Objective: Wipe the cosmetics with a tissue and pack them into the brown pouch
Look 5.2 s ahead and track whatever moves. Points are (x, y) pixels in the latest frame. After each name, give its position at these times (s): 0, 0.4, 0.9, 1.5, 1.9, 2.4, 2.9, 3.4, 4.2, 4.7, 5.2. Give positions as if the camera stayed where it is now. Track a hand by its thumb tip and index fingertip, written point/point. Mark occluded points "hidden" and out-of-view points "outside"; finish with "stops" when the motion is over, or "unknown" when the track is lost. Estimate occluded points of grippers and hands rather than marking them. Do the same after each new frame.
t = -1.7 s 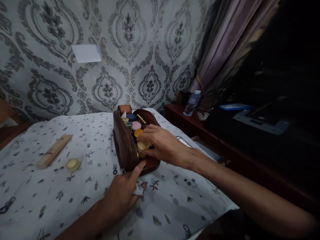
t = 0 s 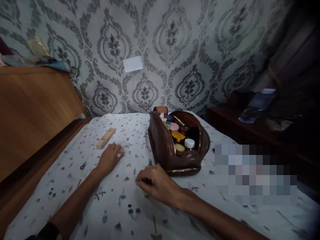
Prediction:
cream jar with yellow lid: (131, 164) (136, 170) (130, 175) (134, 172) (134, 176) (132, 178) (130, 186) (170, 163) (182, 141) stops
white tissue: (148, 167) (138, 160) (128, 160) (139, 166) (141, 167) (139, 176) (138, 179) (141, 173) (157, 192) (158, 191) (154, 189)
left hand: (123, 153)/(122, 151) (134, 160)/(135, 166) (128, 156)/(130, 158) (135, 176)/(139, 164) (138, 175)/(140, 166) (133, 162)/(133, 176) (131, 170)/(129, 178) (139, 157)/(137, 169) (155, 180)/(150, 190) (155, 180)/(149, 188) (153, 176)/(146, 186)
right hand: (138, 182)/(136, 186) (137, 166)/(133, 169) (130, 181)/(129, 174) (134, 178)/(134, 169) (138, 169)/(133, 171) (129, 182)/(132, 173) (128, 192)/(127, 180) (170, 175)/(165, 153) (184, 145)/(184, 144) (185, 146)/(179, 142) (185, 146)/(175, 137)

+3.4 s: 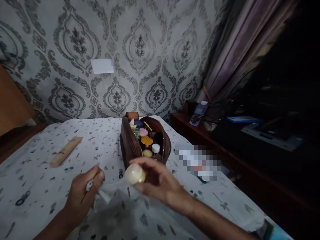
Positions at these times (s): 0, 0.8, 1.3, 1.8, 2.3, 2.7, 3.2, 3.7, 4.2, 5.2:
cream jar with yellow lid: (135, 175) (148, 146) (147, 146) (148, 146) (151, 148) (149, 148) (152, 147) (152, 146) (143, 143) (140, 142)
white tissue: (105, 192) (125, 206) (126, 205) (123, 202) (122, 200) (122, 199) (130, 177) (134, 167) stops
left hand: (103, 172)/(101, 188) (123, 193)/(118, 206) (123, 192)/(117, 204) (122, 188)/(114, 201) (122, 180)/(112, 194) (122, 180)/(112, 194) (127, 169)/(136, 160) (134, 160)/(142, 149) stops
right hand: (133, 190)/(131, 163) (150, 151)/(150, 149) (151, 151)/(147, 147) (151, 151)/(143, 143) (155, 150)/(151, 148) (155, 150)/(150, 148) (159, 155)/(159, 156) (155, 149)/(155, 153) (145, 147)/(141, 143) (145, 144)/(142, 145)

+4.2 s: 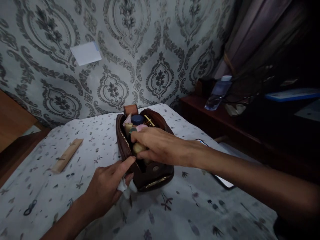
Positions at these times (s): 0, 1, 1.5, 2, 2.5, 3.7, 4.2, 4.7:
white tissue: (126, 186) (127, 186) (127, 184) (124, 185) (123, 186) (128, 204) hidden hidden
left hand: (127, 174)/(135, 158) (127, 175)/(135, 159) (128, 174)/(135, 159) (129, 175)/(135, 161) (128, 174)/(134, 163) (131, 209)/(133, 184) (126, 233)/(134, 192) (124, 234)/(134, 192)
right hand: (141, 153)/(137, 148) (141, 149)/(138, 150) (142, 148)/(137, 145) (163, 179)/(155, 185) (165, 180)/(153, 183) (148, 119)/(152, 121) (147, 124)/(146, 123) (147, 114)/(147, 114)

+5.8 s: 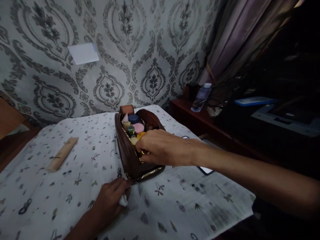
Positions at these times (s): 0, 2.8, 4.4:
white tissue: (123, 200) (117, 204) (83, 216)
beige cosmetic tube: (62, 154) (62, 154) (85, 181)
left hand: (123, 190)/(133, 185) (107, 202)/(121, 194) (77, 219)/(86, 196)
right hand: (145, 156)/(147, 157) (169, 185)/(153, 173) (85, 218)/(86, 199)

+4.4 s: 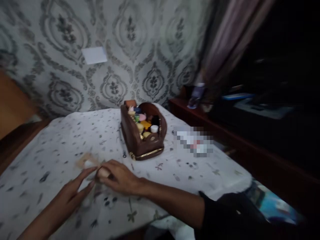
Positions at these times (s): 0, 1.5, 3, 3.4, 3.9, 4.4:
white tissue: (96, 183) (77, 158) (77, 159) (86, 160) (80, 170) (61, 179)
beige cosmetic tube: (92, 165) (94, 167) (94, 169) (96, 169) (93, 172) (88, 176)
left hand: (92, 184)/(97, 170) (78, 157)/(79, 161) (82, 152)/(80, 162) (93, 154)/(92, 154) (89, 168)/(81, 167) (68, 171)/(66, 177)
right hand: (99, 182)/(98, 171) (108, 174)/(109, 171) (105, 166)/(105, 161) (104, 171)/(108, 162) (100, 178)/(107, 169) (103, 178)/(103, 170)

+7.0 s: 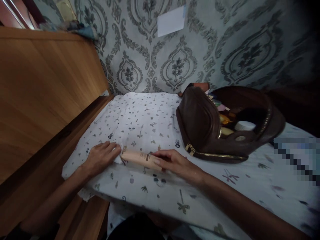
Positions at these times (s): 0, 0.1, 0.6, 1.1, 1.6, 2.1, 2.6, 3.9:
white tissue: (118, 156) (119, 148) (142, 151) (180, 163) (153, 142) (121, 140) (118, 127) (161, 145)
beige cosmetic tube: (141, 159) (140, 154) (151, 149) (140, 149) (135, 147) (139, 154) (142, 142) (159, 123)
left hand: (114, 148)/(119, 150) (116, 142)/(120, 143) (149, 164)/(143, 142) (177, 184)/(188, 180) (152, 156)/(158, 149) (125, 138)/(122, 145) (109, 115)/(115, 122) (162, 146)/(168, 135)
right hand: (151, 161)/(149, 161) (148, 160)/(149, 164) (149, 154)/(149, 155) (149, 155)/(149, 150) (150, 156)/(151, 156) (148, 160)/(145, 148) (156, 147)/(152, 142) (171, 133)/(163, 132)

